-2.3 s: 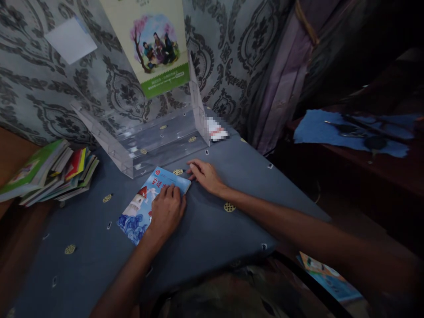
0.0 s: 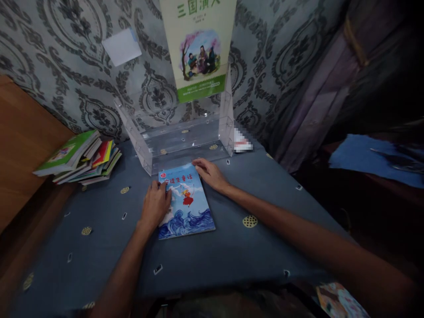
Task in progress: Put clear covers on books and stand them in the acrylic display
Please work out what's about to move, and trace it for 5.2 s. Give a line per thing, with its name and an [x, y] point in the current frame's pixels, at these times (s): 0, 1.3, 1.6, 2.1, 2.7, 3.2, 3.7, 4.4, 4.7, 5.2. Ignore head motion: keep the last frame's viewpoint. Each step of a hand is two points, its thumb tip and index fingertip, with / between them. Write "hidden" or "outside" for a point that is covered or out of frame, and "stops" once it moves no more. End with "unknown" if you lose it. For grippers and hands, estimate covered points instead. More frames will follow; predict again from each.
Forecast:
left hand: [169, 189]/[167, 185] [200, 229]/[203, 214] [200, 228]/[203, 214] [200, 230]/[203, 214] [201, 227]/[203, 214] [200, 225]/[203, 214] [162, 185]/[164, 180] [162, 182]/[164, 176] [158, 182]/[163, 176] [157, 183]/[163, 176]
right hand: [196, 168]/[191, 164] [207, 196]/[201, 199] [207, 197]/[202, 200] [206, 198]/[200, 201] [207, 198]/[201, 201] [207, 199]/[200, 200] [197, 186]/[192, 185] [195, 176]/[191, 170] stops

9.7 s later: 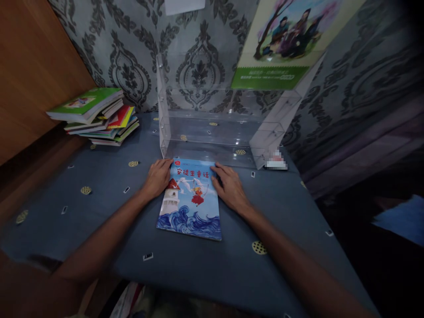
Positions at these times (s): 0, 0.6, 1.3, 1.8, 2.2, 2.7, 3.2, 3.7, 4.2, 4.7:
left hand: [168, 169]/[175, 162] [168, 168]/[174, 162] [168, 168]/[174, 164] [168, 168]/[175, 164] [172, 167]/[174, 167] [173, 168]/[175, 161] [179, 175]/[183, 173] [177, 174]/[182, 172] [178, 178]/[183, 173] [176, 180]/[181, 173]
right hand: [213, 177]/[209, 168] [212, 177]/[209, 168] [212, 177]/[208, 168] [211, 185]/[208, 173] [212, 198]/[208, 184] [212, 198]/[208, 185] [213, 198]/[209, 184] [213, 198]/[209, 183] [213, 199]/[209, 184] [216, 193]/[222, 171]

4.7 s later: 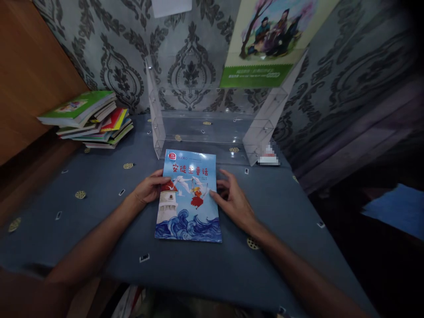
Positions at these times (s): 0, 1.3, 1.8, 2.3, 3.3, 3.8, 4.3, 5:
blue fairy-tale book: [189, 194] [190, 196] [190, 199] [204, 158] [194, 199] [192, 197] stops
left hand: [170, 180]/[176, 173] [168, 181]/[176, 171] [172, 173]/[176, 172] [178, 148]/[185, 148] [169, 215]/[189, 205] [179, 178]/[182, 169] [181, 172]/[185, 167] [183, 172]/[188, 165]
right hand: [210, 191]/[215, 169] [211, 189]/[209, 183] [214, 187]/[210, 181] [234, 164]/[221, 153] [216, 200]/[204, 199] [220, 201]/[204, 196] [212, 177]/[205, 169] [214, 176]/[207, 167]

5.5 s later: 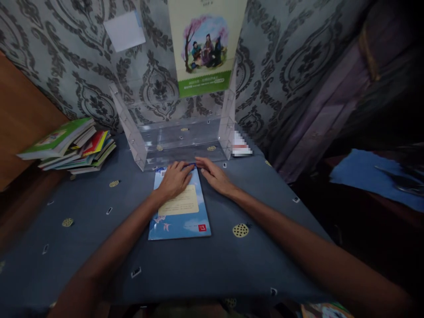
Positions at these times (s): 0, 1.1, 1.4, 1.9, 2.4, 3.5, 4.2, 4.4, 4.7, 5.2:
blue fairy-tale book: [178, 201] [164, 207] [160, 206] [161, 207] [163, 208] [159, 205] [156, 202] stops
left hand: [191, 174]/[195, 166] [191, 189]/[192, 179] [190, 185]/[189, 181] [190, 182]/[187, 182] [180, 188]/[182, 180] [146, 194]/[146, 187] [173, 178]/[167, 178] [179, 175]/[170, 171] [177, 173]/[170, 171] [176, 177]/[176, 170]
right hand: [202, 170]/[193, 159] [203, 165]/[196, 158] [202, 166]/[195, 159] [201, 168]/[193, 163] [193, 179]/[186, 175] [181, 188]/[171, 179] [186, 173]/[180, 165] [187, 172]/[181, 164] [186, 173]/[180, 165] [184, 176]/[177, 166]

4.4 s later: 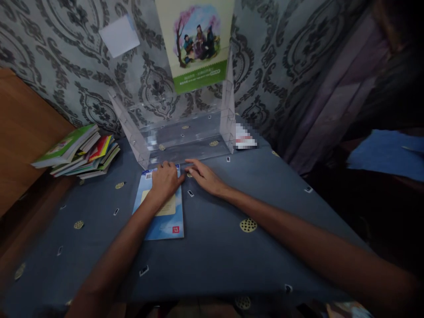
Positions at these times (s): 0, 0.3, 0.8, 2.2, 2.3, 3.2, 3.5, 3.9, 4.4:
left hand: [182, 173]/[172, 169] [179, 171]/[173, 169] [178, 174]/[179, 168] [146, 206]/[153, 200] [140, 196]/[144, 188] [132, 187]/[134, 184] [130, 185]/[131, 182] [135, 196]/[140, 182] [141, 205]/[148, 193]
right hand: [189, 169]/[183, 162] [188, 170]/[182, 162] [186, 173]/[179, 164] [174, 225]/[171, 222] [173, 232]/[170, 227] [176, 238]/[168, 226] [176, 236]/[168, 225] [178, 235]/[168, 224] [177, 242]/[166, 221]

